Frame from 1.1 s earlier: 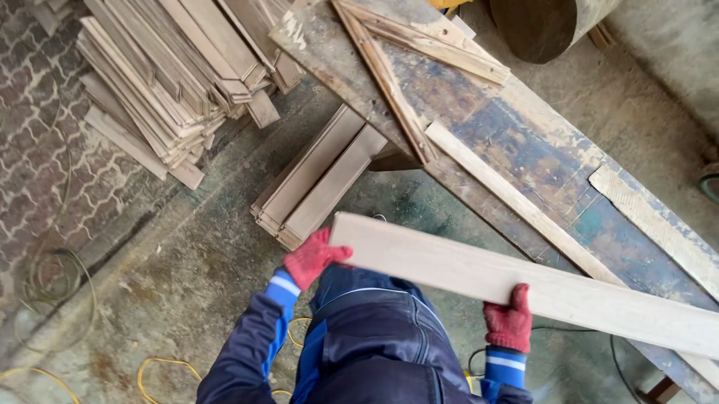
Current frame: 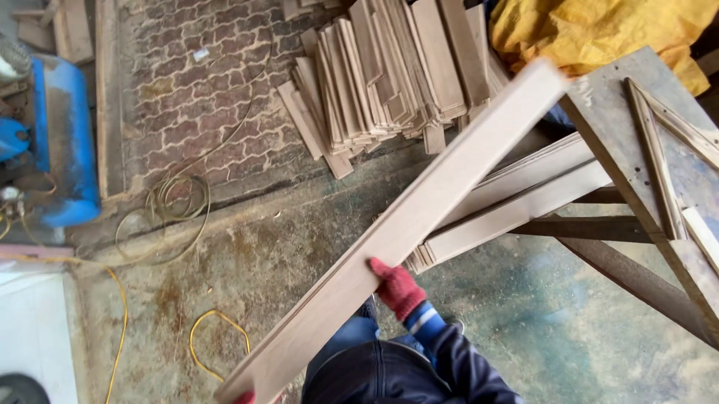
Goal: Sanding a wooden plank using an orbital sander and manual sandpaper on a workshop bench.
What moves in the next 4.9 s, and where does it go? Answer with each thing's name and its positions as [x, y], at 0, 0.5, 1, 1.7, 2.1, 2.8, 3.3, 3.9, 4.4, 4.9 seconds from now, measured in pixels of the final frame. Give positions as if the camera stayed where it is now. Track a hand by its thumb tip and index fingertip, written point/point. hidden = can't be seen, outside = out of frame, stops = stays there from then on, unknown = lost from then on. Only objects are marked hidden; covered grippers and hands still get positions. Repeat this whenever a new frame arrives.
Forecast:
long pale wooden plank: [395, 236] [406, 208] [443, 174] [432, 184] [470, 161] hidden hidden hidden hidden hidden
right hand: [371, 257]/[373, 252] [414, 204]/[415, 210] [467, 172]/[468, 176] [479, 298]/[486, 307] [469, 303]/[471, 305] outside outside outside outside outside

